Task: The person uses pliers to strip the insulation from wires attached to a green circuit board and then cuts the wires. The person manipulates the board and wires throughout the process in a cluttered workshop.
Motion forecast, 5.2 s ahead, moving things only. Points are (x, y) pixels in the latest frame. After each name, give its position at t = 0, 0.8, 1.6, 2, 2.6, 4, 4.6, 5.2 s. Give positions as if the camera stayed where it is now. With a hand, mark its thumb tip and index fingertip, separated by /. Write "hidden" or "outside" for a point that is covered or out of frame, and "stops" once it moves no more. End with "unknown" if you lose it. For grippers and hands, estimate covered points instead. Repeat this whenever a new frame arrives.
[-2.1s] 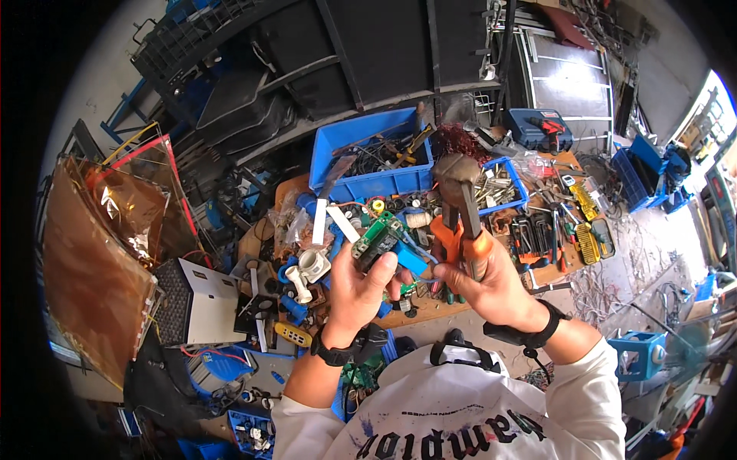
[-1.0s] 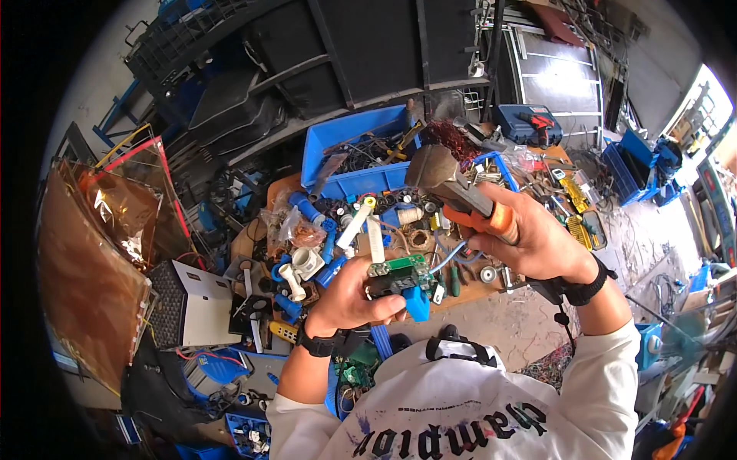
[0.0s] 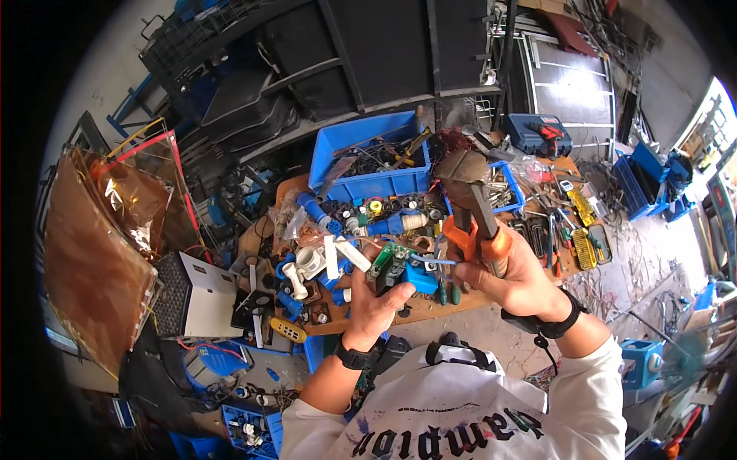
orange-handled cutting pliers: (472, 209) (450, 247) (517, 251) (520, 272) (523, 320) (532, 384) (467, 332) (429, 318)
green circuit board with blue block and white strips: (394, 266) (391, 266) (359, 261) (371, 259) (386, 269) stops
short blue wire: (433, 261) (423, 264) (478, 265) hidden hidden hidden hidden hidden
left hand: (410, 283)/(399, 244) (420, 273)/(410, 243) (380, 267)/(367, 234) (383, 263)/(371, 249) (386, 278)/(379, 266) (399, 285)/(395, 273) (390, 296)/(391, 293) (387, 298)/(386, 298)
right hand: (459, 273)/(449, 236) (446, 288)/(437, 253) (496, 268)/(499, 253) (498, 290)/(503, 273) (505, 328)/(513, 316) (524, 386)/(531, 375) (455, 343)/(459, 334) (422, 327)/(423, 323)

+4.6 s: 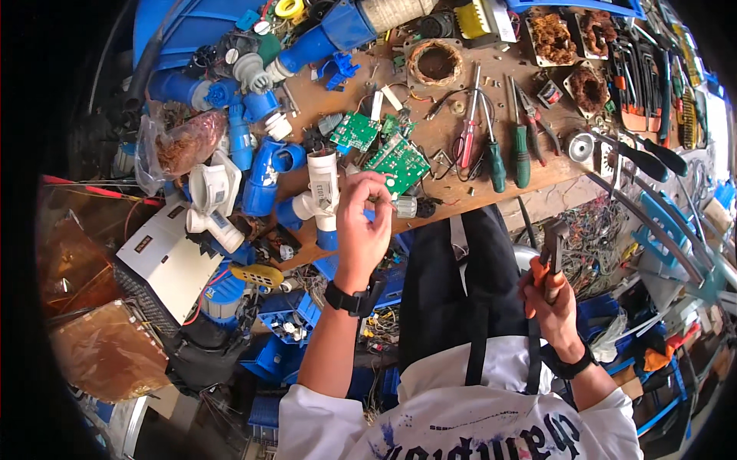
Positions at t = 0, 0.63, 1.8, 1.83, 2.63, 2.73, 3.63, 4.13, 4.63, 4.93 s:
orange-handled cutting pliers: (548, 267) (478, 241) (450, 251) (450, 251) (446, 241) (452, 239) (428, 237) (440, 246) (434, 255) (431, 253)
small green circuit board with red wire: hidden (371, 210) (371, 240) (372, 240) (374, 240) (371, 241) (362, 242) (370, 241) stops
left hand: (385, 201)/(386, 199) (380, 201)/(378, 194) (384, 238)/(373, 226) (385, 238)/(373, 226) (385, 239)/(376, 224) (383, 239)/(375, 225) (370, 235)/(373, 228) (377, 245)/(372, 228) (373, 245)/(372, 233) (372, 244)/(371, 235)
right hand: (528, 290)/(532, 265) (468, 271)/(466, 247) (439, 282)/(435, 272) (439, 282)/(435, 271) (442, 282)/(435, 248) (448, 284)/(438, 248) (414, 296)/(423, 282) (447, 293)/(438, 262) stops

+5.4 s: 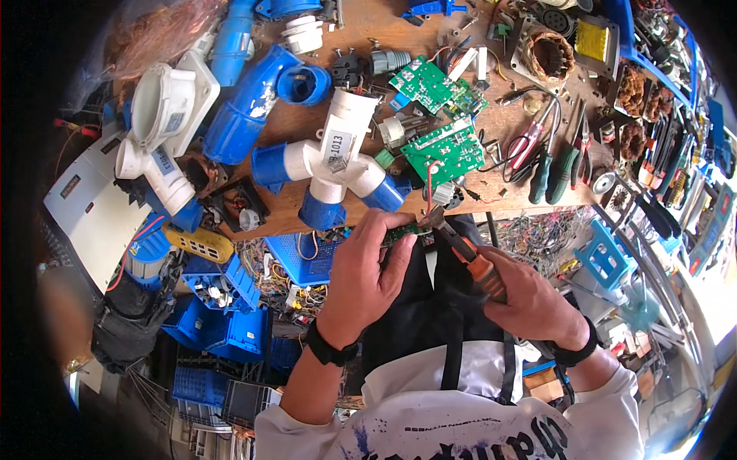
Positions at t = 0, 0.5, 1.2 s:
right hand: (490, 304)/(479, 255) (501, 301)/(484, 250) (508, 294)/(494, 265)

